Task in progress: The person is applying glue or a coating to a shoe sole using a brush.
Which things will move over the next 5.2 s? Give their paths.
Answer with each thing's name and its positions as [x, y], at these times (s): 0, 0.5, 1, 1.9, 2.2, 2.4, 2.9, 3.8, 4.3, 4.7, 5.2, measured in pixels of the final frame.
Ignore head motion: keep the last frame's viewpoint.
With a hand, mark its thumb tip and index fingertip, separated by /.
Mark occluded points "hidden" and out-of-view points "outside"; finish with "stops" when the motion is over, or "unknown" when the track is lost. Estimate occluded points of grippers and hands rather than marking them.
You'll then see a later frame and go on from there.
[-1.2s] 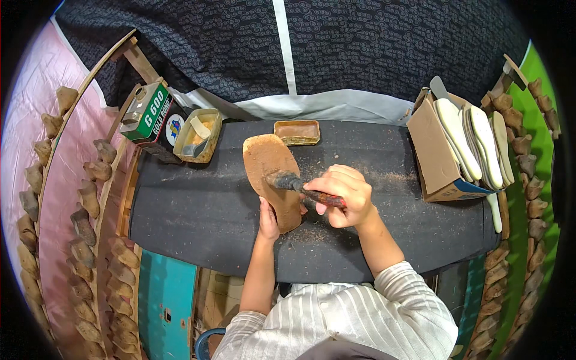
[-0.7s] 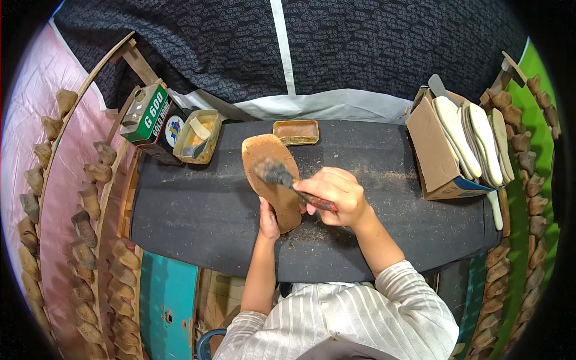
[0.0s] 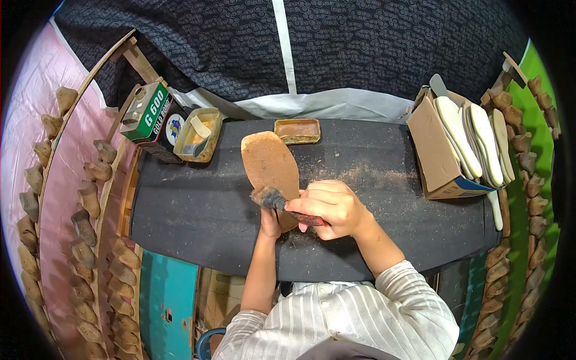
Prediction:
brown shoe sole: [273, 176] [270, 179] [264, 178] [269, 176] [275, 176] [275, 175] [272, 175] [261, 179] [253, 181] [251, 181] [248, 169]
glue brush with red handle: [288, 207] [306, 161] [311, 131] [279, 201] [279, 194] [289, 205] [284, 197] [287, 216] [291, 231] [290, 231] [300, 232]
left hand: [256, 197]/[283, 187] [254, 194]/[290, 183] [252, 195]/[283, 180] [259, 195]/[280, 183] [266, 196]/[282, 184] [267, 197]/[287, 187] [259, 193]/[284, 181] [247, 189]/[278, 176] [238, 192]/[274, 179] [238, 192]/[272, 178] [231, 179]/[263, 160]
right hand: [302, 218]/[289, 204] [325, 179]/[314, 162] [313, 130]/[308, 125] [295, 218]/[282, 202] [296, 217]/[286, 201] [300, 220]/[290, 205] [303, 220]/[291, 204] [303, 231]/[291, 221] [305, 240]/[294, 232] [305, 240]/[292, 231] [314, 241]/[302, 231]

